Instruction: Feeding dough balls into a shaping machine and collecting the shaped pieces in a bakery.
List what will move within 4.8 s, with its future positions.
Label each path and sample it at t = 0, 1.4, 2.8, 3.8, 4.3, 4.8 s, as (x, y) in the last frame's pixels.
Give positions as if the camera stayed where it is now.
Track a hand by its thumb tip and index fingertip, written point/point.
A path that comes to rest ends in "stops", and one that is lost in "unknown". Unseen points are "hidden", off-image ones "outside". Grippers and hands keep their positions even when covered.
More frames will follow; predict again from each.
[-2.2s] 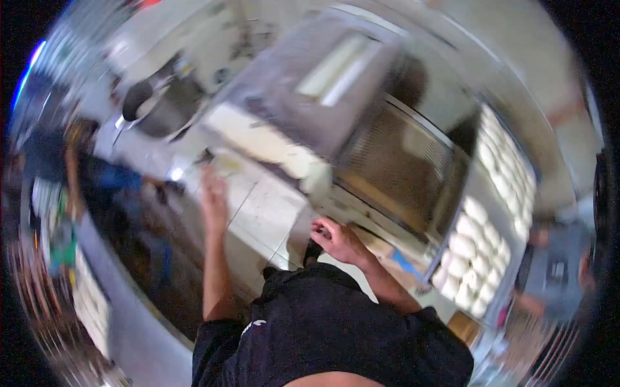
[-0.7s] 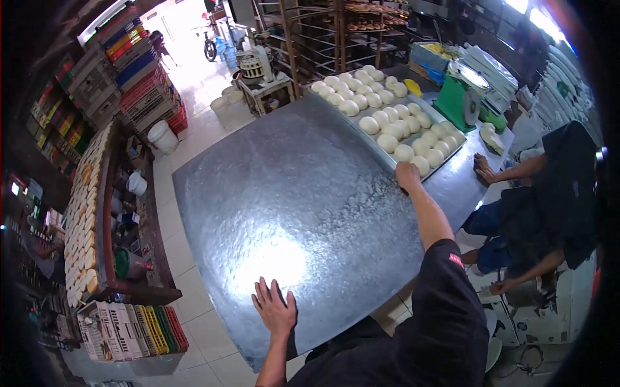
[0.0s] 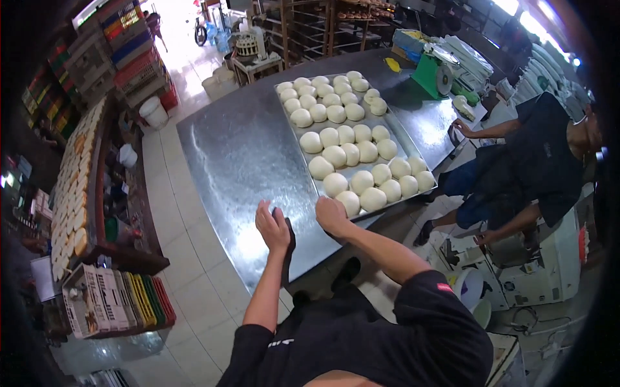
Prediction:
metal tray of dough balls: (351, 141) (352, 178) (291, 242) (302, 239) (300, 245) (303, 251)
left hand: (280, 211)/(270, 202) (276, 245)/(276, 252) (267, 351)/(282, 346) (343, 314)/(345, 316) (335, 326)/(322, 321) (326, 323)/(318, 322)
right hand: (321, 209)/(323, 211) (383, 109)/(386, 108) (315, 129)/(319, 127) (311, 136)/(315, 138) (310, 135)/(313, 135) (306, 130)/(310, 132)

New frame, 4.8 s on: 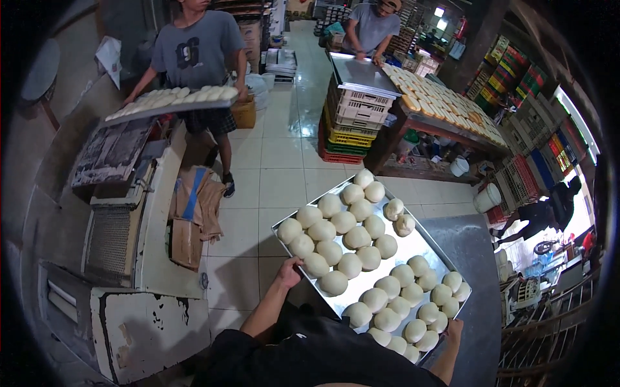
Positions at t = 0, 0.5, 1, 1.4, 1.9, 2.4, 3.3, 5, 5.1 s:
metal tray of dough balls: (373, 271) (372, 268) (377, 264) (376, 262) (374, 275) (387, 277) stops
left hand: (300, 261)/(304, 255) (300, 260)/(300, 259) (303, 260)/(303, 258) (317, 294)/(315, 286) (293, 382)/(276, 369) (343, 354)/(322, 357) (462, 374)/(456, 376) (503, 375)/(497, 384) (497, 382)/outside
right hand: (448, 319)/(446, 322) (444, 315)/(439, 315) (441, 274)/(433, 274) (439, 247)/(430, 245) (437, 198)/(421, 199) (445, 210)/(429, 212) (471, 282)/(470, 277) (510, 365)/(510, 370) (506, 375)/(506, 379)

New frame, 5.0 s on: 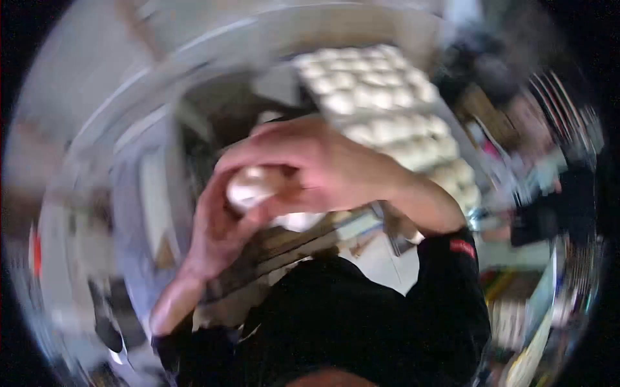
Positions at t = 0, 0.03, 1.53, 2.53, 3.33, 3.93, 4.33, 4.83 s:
round dough ball: (255, 188) (230, 198) hidden hidden hidden hidden hidden hidden
left hand: (269, 202)/(257, 162) (246, 215)/(228, 177) (482, 183)/(474, 165) (476, 116)/(473, 116) (468, 199)/(469, 199) (477, 182)/(473, 186) (481, 188)/(479, 190) (489, 190)/(487, 192)
right hand: (310, 166)/(301, 144) (276, 172)/(267, 150) (485, 246)/(484, 245) (446, 124)/(444, 125) (410, 137)/(408, 138) (401, 116)/(397, 116) (410, 127)/(404, 126) (481, 194)/(478, 196)

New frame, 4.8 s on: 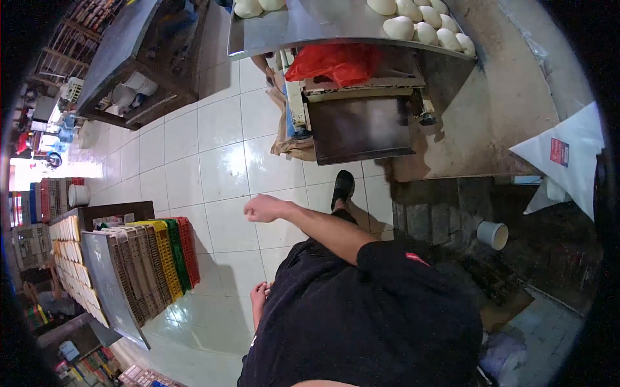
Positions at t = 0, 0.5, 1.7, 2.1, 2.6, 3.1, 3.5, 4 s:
shaped dough log: hidden hidden (353, 112) (345, 130) (336, 143) (331, 143) (324, 153) (359, 138)
shaped dough log: hidden hidden (373, 123) (369, 132) (394, 143) (414, 139) (402, 156) (382, 141)
left hand: (265, 283)/(265, 281) (268, 207)/(268, 206) (348, 115)/(328, 96) (338, 139)/(336, 125) (342, 138)/(346, 150) (336, 136)/(341, 144) (329, 141)/(336, 151) (348, 144)/(351, 126)
right hand: (253, 214)/(254, 213) (401, 162)/(404, 163) (384, 134)/(383, 134) (373, 126)/(370, 130) (394, 133)/(389, 134) (417, 128)/(406, 121) (402, 143)/(398, 144) (392, 133)/(392, 140)

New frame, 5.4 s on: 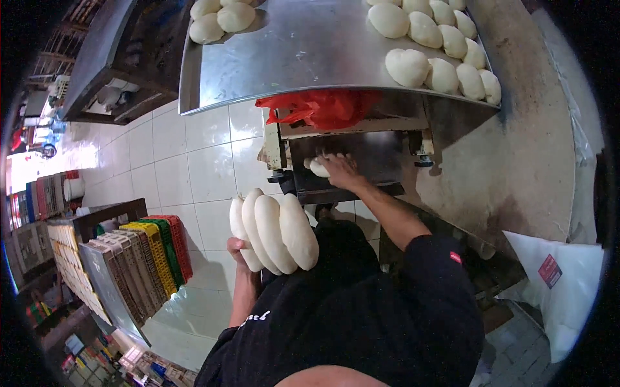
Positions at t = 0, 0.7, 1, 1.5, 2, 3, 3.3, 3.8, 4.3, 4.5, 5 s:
shaped dough log: (241, 230) (186, 81) (195, 81) stops
shaped dough log: (298, 232) (267, 63) (259, 68) stops
shaped dough log: (257, 230) (213, 75) stops
shaped dough log: (274, 233) (239, 64) (235, 70) stops
folded dough log: (322, 166) (309, 54) (297, 59) stops
long double dough log: hidden hidden (360, 149) (367, 155) (355, 199) (352, 54) stops
shaped dough log: hidden hidden hidden hidden hidden (344, 160) (320, 200) (307, 187) (320, 173) (322, 168) (270, 227)
shaped dough log: hidden hidden hidden hidden hidden (383, 155) (374, 164) (392, 185) (378, 178) (349, 169) (389, 187)
shaped dough log: hidden hidden hidden hidden hidden hidden hidden hidden (317, 151) (309, 165) (284, 204)
shaped dough log: hidden hidden hidden hidden hidden hidden hidden hidden (354, 154) (356, 154) (371, 180)
left hand: (239, 237)/(255, 203) (154, 84)/(176, 65) (178, 170)/(171, 153) (341, 176)/(344, 161) (291, 251)/(320, 214) (336, 172)/(336, 153) (321, 189)/(326, 183) (319, 197)/(319, 180) (322, 187)/(324, 163) (315, 172)/(318, 153) (267, 226)/(280, 194)
right hand: (334, 175)/(326, 159) (332, 25)/(338, 14) (426, 149)/(427, 140) (390, 156)/(394, 156) (430, 171)/(428, 143) (391, 160)/(388, 161) (381, 157)/(377, 157) (395, 176)/(392, 176) (380, 169)/(381, 168) (356, 159)/(353, 158) (386, 174)/(385, 171)

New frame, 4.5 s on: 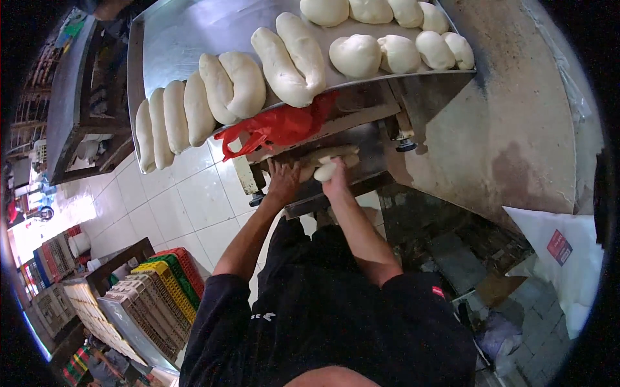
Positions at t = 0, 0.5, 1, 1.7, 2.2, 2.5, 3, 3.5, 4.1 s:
shaped dough log: (304, 173) (263, 250) (175, 230) (139, 76) stops
shaped dough log: (331, 168) (375, 178) (392, 134) (187, 44) stops
shaped dough log: (284, 181) (267, 229) (189, 231) (152, 67) stops
shaped dough log: (334, 153) (355, 177) (357, 145) (168, 56) stops
shaped dough log: hidden hidden hidden (270, 179) (316, 201) (291, 199) (315, 170) (296, 174) (205, 30)
shaped dough log: hidden hidden hidden (357, 150) (371, 155) (380, 181) (340, 163) (366, 161) (268, 9)
long double dough log: hidden hidden hidden hidden hidden (329, 144) (330, 158) (331, 174) (236, 20)
left hand: (296, 182)/(295, 162) (255, 255)/(262, 218) (168, 264)/(177, 208) (177, 194)/(176, 178) (313, 197)/(317, 188) (306, 207)/(302, 197) (305, 188)/(304, 169) (304, 191)/(298, 159) (173, 186)/(174, 172)
right hand: (335, 158)/(333, 157) (368, 168)/(368, 163) (371, 165)/(359, 122) (385, 132)/(387, 128) (381, 151)/(376, 150) (380, 171)/(378, 168) (344, 149)/(341, 150) (364, 182)/(355, 149) (404, 125)/(407, 122)

